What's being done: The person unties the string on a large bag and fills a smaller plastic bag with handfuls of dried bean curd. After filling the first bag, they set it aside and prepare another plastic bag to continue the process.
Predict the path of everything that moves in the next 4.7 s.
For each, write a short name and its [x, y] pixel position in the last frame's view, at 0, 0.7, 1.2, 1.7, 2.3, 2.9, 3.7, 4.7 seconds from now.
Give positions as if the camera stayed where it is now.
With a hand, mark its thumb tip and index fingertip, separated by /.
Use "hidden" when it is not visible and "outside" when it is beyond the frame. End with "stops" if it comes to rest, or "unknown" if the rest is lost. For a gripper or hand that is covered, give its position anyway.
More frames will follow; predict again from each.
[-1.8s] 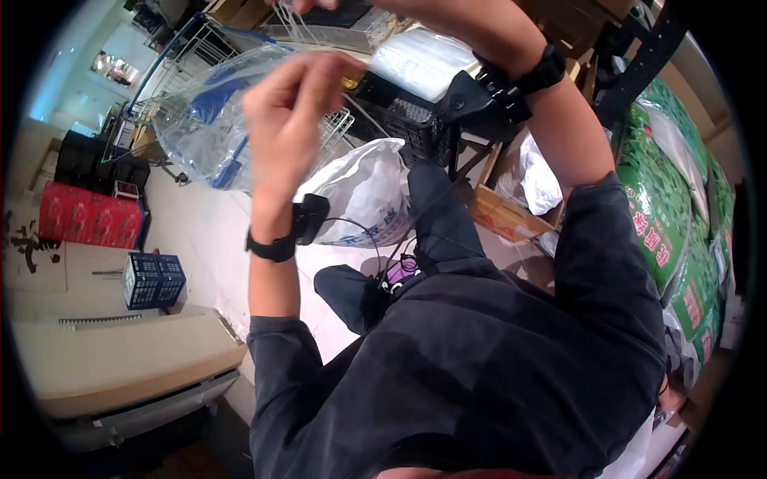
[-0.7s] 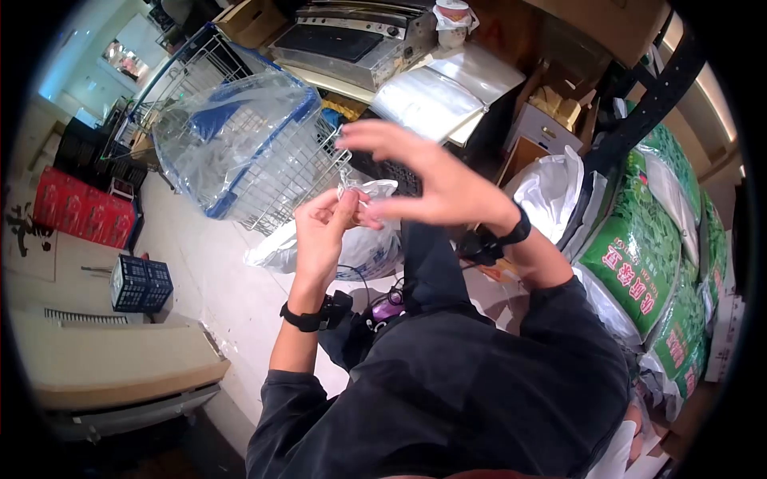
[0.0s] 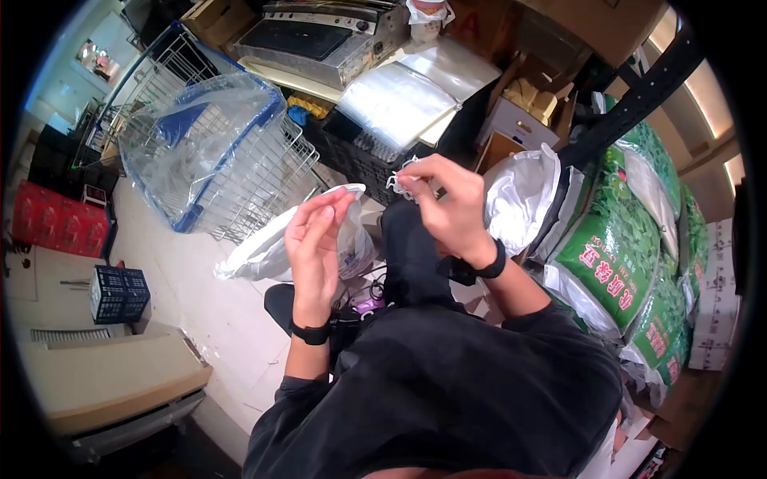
white string: [399, 181] [323, 232] [300, 249] [296, 246] [293, 255] [299, 244] [292, 247] [297, 250]
left hand: [337, 207]/[340, 183] [320, 237]/[320, 215] [271, 250]/[312, 211] [282, 242]/[311, 227] [292, 252]/[294, 238] [309, 254]/[312, 238] [296, 250]/[289, 231] [292, 252]/[293, 247]
right hand: [410, 175]/[404, 169] [339, 240]/[328, 237] [299, 233]/[283, 213] [298, 243]/[286, 237] [297, 263]/[288, 254] [303, 238]/[295, 233] [304, 239]/[287, 225] [303, 258]/[293, 246]

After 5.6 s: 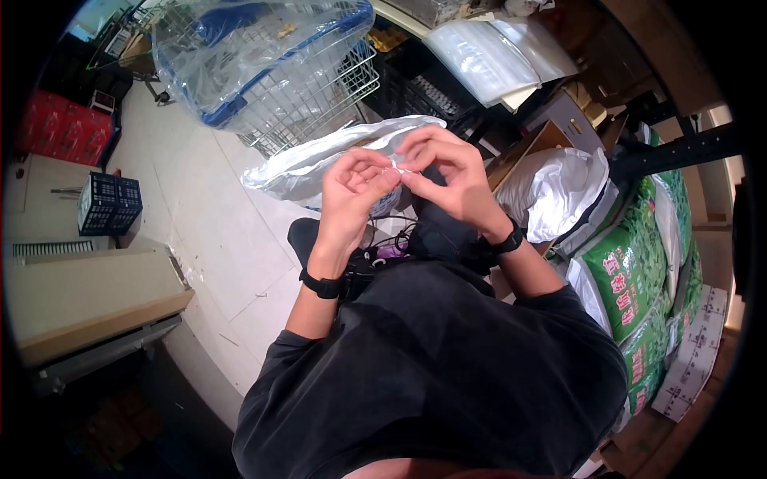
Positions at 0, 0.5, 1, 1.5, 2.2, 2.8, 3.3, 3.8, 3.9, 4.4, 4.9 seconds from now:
white string: [398, 166] [396, 163] [404, 182] [394, 194] [400, 171] hidden hidden hidden hidden hidden hidden
left hand: [393, 169]/[387, 157] [394, 168]/[400, 165] [399, 181]/[411, 180] [387, 185]/[389, 189] [396, 172]/[398, 154] [361, 174]/[380, 171] [122, 267]/[103, 203] unknown
right hand: [407, 173]/[406, 164] [410, 171]/[409, 165] [419, 183]/[405, 172] [400, 201]/[411, 196] [418, 183]/[409, 164] [563, 61]/[553, 43] outside unknown

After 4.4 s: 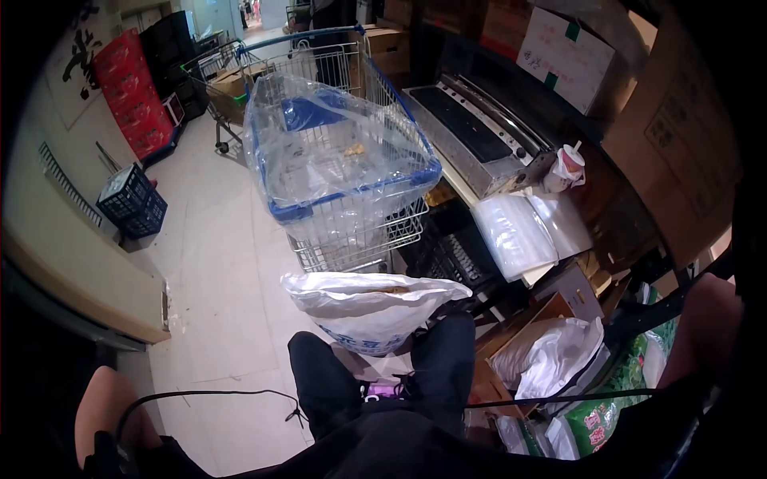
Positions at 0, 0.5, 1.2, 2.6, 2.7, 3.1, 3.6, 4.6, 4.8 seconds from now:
large white sack of dried bean curd: [374, 308] [374, 308] [364, 304] [373, 312] [372, 314] [371, 306] [373, 312] [387, 322] [388, 326]
right hand: [672, 237]/[664, 233] [733, 288]/[731, 254] [406, 311]/[402, 261] [411, 321]/[394, 289] [408, 322]/[390, 288] [408, 310]/[400, 286] [406, 330]/[399, 314] [411, 317]/[406, 311] [419, 323]/[405, 309]

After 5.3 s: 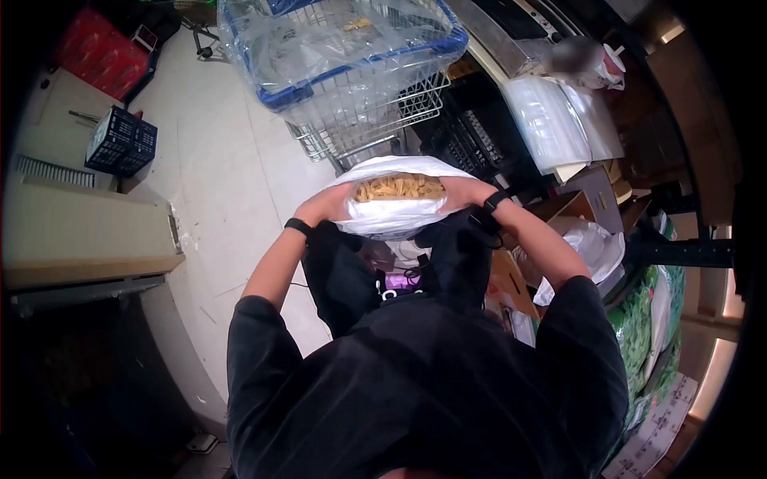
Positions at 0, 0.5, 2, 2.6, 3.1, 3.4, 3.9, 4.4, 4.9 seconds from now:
large white sack of dried bean curd: [398, 198] [395, 203] [402, 206] [402, 213] [401, 214] [397, 210] [398, 209] [403, 210] [407, 213]
left hand: [362, 219]/[368, 175] [364, 168]/[365, 183] [362, 223]/[376, 169] [366, 230]/[367, 178] [364, 236]/[356, 182] [357, 226]/[350, 173] [357, 223]/[355, 174] [360, 223]/[360, 190] [377, 250]/[379, 222]
right hand: [435, 210]/[421, 173] [436, 195]/[418, 178] [431, 208]/[415, 163] [431, 219]/[423, 177] [430, 218]/[424, 183] [432, 211]/[418, 178] [430, 212]/[412, 183] [440, 213]/[437, 175] [563, 136]/[578, 133]

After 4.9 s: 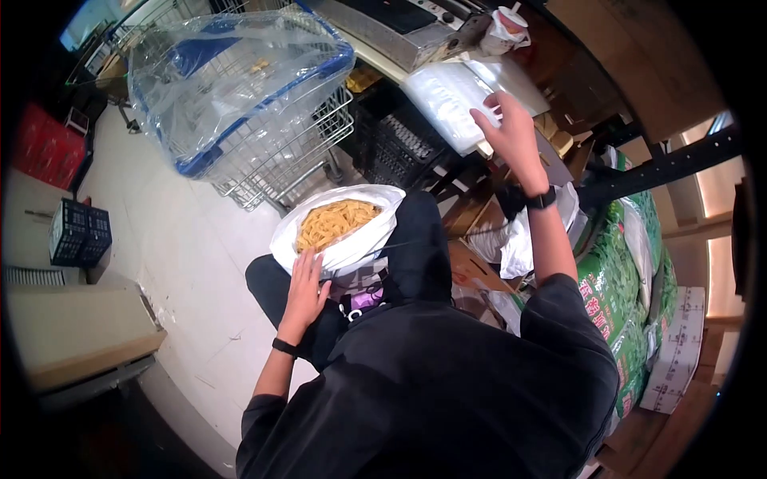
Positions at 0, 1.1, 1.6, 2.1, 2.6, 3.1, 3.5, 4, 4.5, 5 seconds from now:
clear plastic zip bag: hidden hidden hidden hidden [457, 95] [466, 93] [533, 101] [426, 155] [551, 85] [509, 99]
clear plastic zip bag: hidden hidden hidden hidden hidden hidden [499, 71] [414, 122] [525, 48] [461, 95]
left hand: [328, 278]/[321, 252] [398, 205]/[402, 171] [474, 144]/[465, 100] [476, 142]/[464, 99] [477, 142]/[468, 99] [478, 144]/[472, 108] [463, 145]/[456, 117] [406, 219]/[370, 160] [504, 37]/[528, 38] [451, 71]/[458, 77]
right hand: [469, 112]/[485, 104] [482, 102]/[492, 103] [468, 101]/[485, 104] [471, 106]/[482, 106] [477, 102]/[485, 107] [473, 95]/[476, 94] [579, 148]/[582, 164] [467, 207]/[496, 220] [496, 122]/[530, 134] [518, 114]/[527, 126]

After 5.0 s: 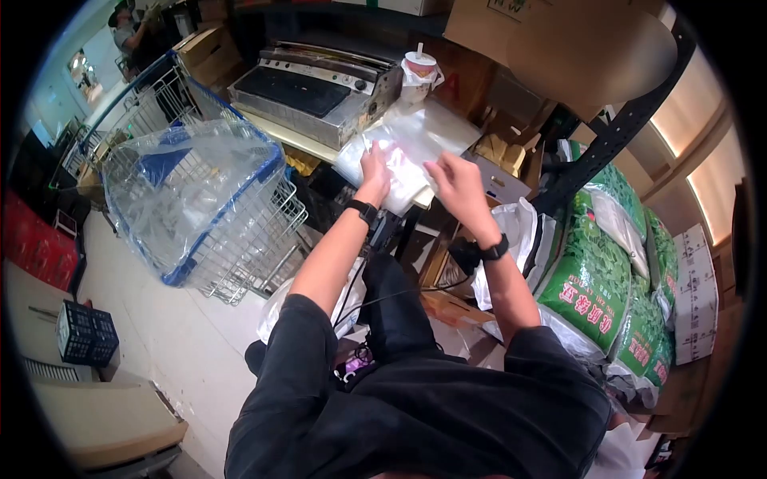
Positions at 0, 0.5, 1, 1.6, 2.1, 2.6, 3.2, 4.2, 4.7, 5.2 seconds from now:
clear plastic zip bag: [416, 153] [448, 210] [300, 305] [295, 374] [298, 362] [314, 378] [315, 395] [268, 342] [277, 315] [461, 263]
clear plastic zip bag: [389, 156] [384, 165] [380, 176] [380, 176] [380, 176] [380, 176] [380, 176] [380, 176] [380, 176] hidden
left hand: [373, 137]/[383, 139] [342, 145]/[335, 142] [318, 325]/[314, 339] [303, 369]/[307, 377] [309, 376]/[311, 387] [337, 421]/[326, 423] [293, 423]/[279, 428] [310, 371]/[307, 385] [323, 359]/[317, 371] [354, 382]/[328, 342]
right hand: [427, 164]/[441, 171] [465, 237]/[465, 246] [341, 350]/[342, 350] [302, 407]/[311, 376] [316, 384]/[321, 383] [347, 413]/[349, 408] [351, 394]/[366, 384] [318, 364]/[275, 335] [286, 342]/[268, 296] [442, 200]/[378, 135]

